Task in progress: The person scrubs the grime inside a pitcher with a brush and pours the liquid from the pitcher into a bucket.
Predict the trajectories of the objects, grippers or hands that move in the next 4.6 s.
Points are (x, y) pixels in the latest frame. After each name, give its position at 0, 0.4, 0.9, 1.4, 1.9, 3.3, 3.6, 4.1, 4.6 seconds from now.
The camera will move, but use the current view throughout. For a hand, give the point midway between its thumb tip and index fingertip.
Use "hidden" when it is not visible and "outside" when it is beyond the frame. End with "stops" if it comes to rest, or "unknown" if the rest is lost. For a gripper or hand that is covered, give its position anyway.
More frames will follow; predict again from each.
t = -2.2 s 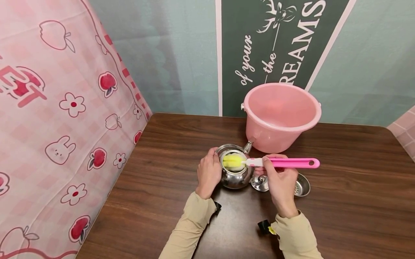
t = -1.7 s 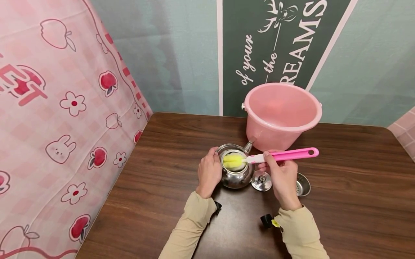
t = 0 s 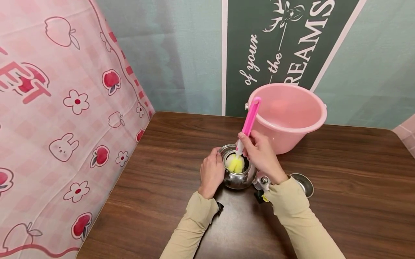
pink-handled yellow sponge brush: (243, 141) (239, 143) (236, 147) (238, 150) (247, 157) (261, 156) stops
right hand: (244, 138) (237, 141) (237, 150) (239, 155) (246, 161) (261, 155) stops

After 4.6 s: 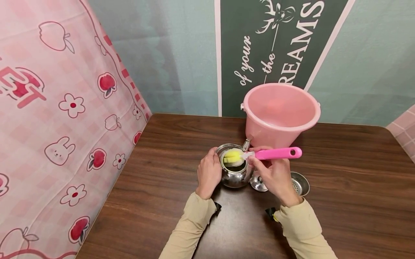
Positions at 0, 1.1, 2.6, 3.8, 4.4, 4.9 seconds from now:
pink-handled yellow sponge brush: (257, 155) (250, 155) (245, 145) (249, 147) (243, 148) (241, 145)
right hand: (255, 156) (250, 158) (247, 144) (250, 145) (244, 150) (241, 147)

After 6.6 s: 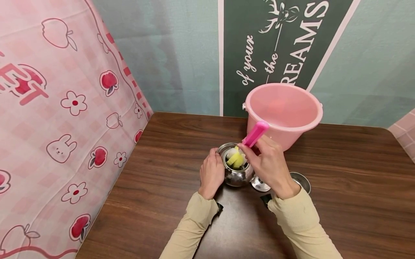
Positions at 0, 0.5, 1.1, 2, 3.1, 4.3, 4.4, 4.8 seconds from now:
pink-handled yellow sponge brush: (246, 145) (247, 145) (251, 144) (262, 146) (267, 149) (281, 172) (283, 173) (290, 174)
right hand: (247, 146) (247, 147) (251, 145) (265, 145) (267, 153) (279, 175) (281, 177) (289, 179)

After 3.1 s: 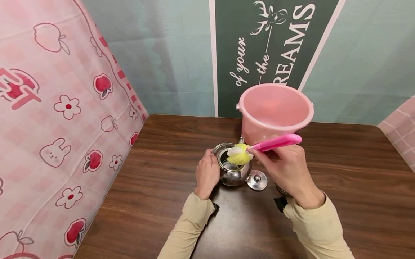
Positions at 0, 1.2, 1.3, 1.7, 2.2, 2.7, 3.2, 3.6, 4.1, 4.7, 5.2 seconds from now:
pink-handled yellow sponge brush: (258, 147) (272, 169) (275, 170) (282, 171) (299, 172) (326, 177) (350, 184) (355, 189) (352, 191) (343, 199) (336, 202)
right hand: (258, 151) (270, 172) (272, 173) (280, 176) (297, 176) (325, 181) (352, 190) (359, 195) (358, 198) (352, 205) (344, 213)

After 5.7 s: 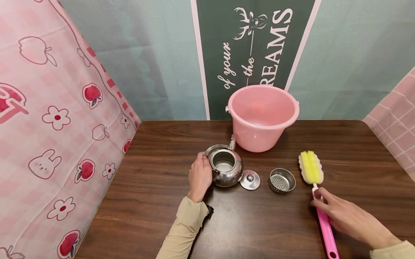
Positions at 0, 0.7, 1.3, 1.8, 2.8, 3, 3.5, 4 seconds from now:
right hand: (326, 211) (325, 211) (325, 212) (327, 212) (292, 174) (279, 166) (239, 152) (233, 149)

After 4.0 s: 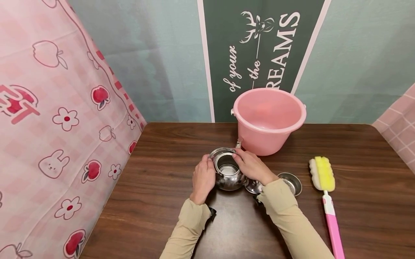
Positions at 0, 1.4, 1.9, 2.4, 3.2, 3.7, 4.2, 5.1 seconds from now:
stainless steel pitcher (teapot): (229, 170) (226, 173) (224, 170) (223, 166) (242, 131) (255, 120) (263, 112) (273, 106)
left hand: (215, 158) (216, 166) (215, 161) (213, 156) (232, 118) (241, 113) (252, 105) (257, 100)
right hand: (238, 152) (238, 159) (238, 160) (241, 153) (263, 123) (278, 111) (287, 95) (299, 95)

